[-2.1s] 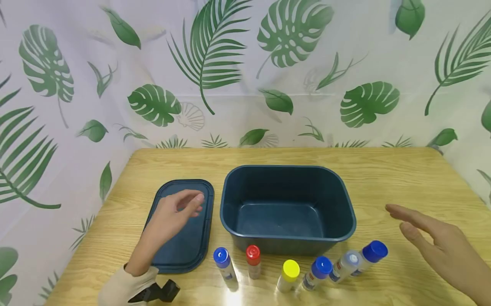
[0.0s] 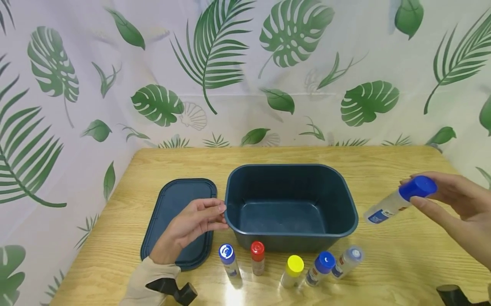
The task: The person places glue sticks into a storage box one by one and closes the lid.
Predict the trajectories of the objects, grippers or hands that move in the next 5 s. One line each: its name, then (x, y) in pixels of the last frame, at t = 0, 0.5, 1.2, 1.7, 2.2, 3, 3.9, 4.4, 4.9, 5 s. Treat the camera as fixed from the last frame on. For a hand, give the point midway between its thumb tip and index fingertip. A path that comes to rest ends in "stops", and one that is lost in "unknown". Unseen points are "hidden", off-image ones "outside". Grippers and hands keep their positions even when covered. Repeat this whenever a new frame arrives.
blue-capped glue stick: (399, 201) (390, 189) (371, 184) (347, 187) (332, 188) (322, 194) (313, 196) (317, 193) stops
right hand: (407, 183) (400, 171) (380, 170) (358, 176) (340, 175) (326, 183) (317, 184) (353, 180) (377, 219) (377, 227)

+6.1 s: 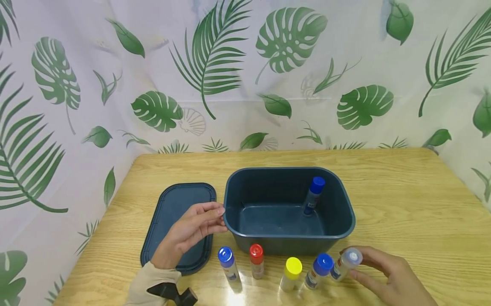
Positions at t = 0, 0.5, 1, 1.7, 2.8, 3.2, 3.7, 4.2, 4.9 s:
clear-capped glue stick: (345, 263) (348, 261) (352, 260) (366, 248) (377, 204) (360, 196) (340, 200) (327, 205) (324, 212)
right hand: (344, 252) (348, 248) (352, 247) (367, 239) (373, 194) (361, 190) (344, 194) (330, 197) (323, 206)

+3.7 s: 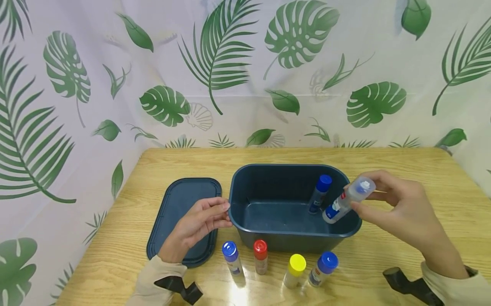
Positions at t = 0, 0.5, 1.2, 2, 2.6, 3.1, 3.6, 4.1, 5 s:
clear-capped glue stick: (348, 200) (334, 204) (330, 212) (324, 221) stops
right hand: (352, 193) (338, 196) (330, 205) (323, 212) (322, 211) (326, 209) (323, 259) (324, 263) (321, 256)

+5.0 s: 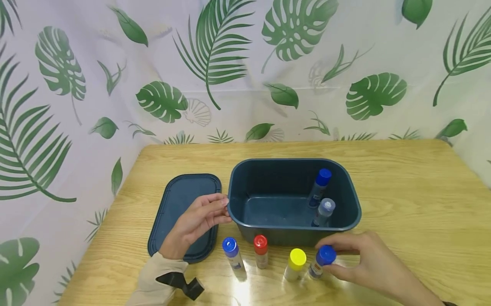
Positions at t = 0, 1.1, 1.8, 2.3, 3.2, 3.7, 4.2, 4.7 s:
blue-capped glue stick: (321, 262) (332, 230) (329, 217) (329, 206) (316, 191) (312, 194) (308, 194) (305, 199)
right hand: (320, 250) (332, 213) (330, 198) (330, 187) (320, 186) (315, 186) (311, 185) (308, 188)

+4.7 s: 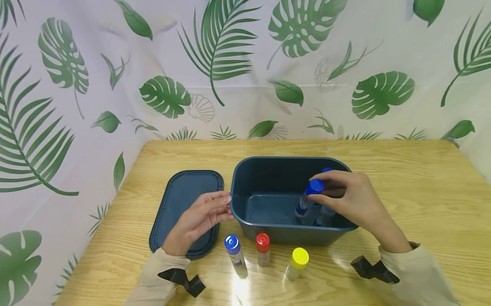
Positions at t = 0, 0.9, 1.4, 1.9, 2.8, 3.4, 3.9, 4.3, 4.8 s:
left hand: (240, 196) (239, 197) (239, 196) (240, 196) (240, 196) (241, 196) (241, 196) (240, 196) (225, 189)
right hand: (312, 188) (310, 193) (318, 185) (331, 224) (310, 248) (349, 211) (366, 194) (363, 197) (360, 195)

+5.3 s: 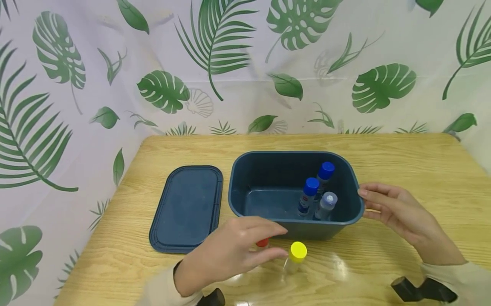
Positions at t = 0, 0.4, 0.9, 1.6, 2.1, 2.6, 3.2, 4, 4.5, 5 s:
yellow-capped glue stick: (295, 258) (295, 258) (297, 259) (292, 248) (283, 225) (283, 205) (263, 170) (258, 178) stops
left hand: (291, 239) (311, 253) (309, 252) (306, 237) (296, 214) (290, 186) (274, 156) (270, 168) (268, 166) (241, 184)

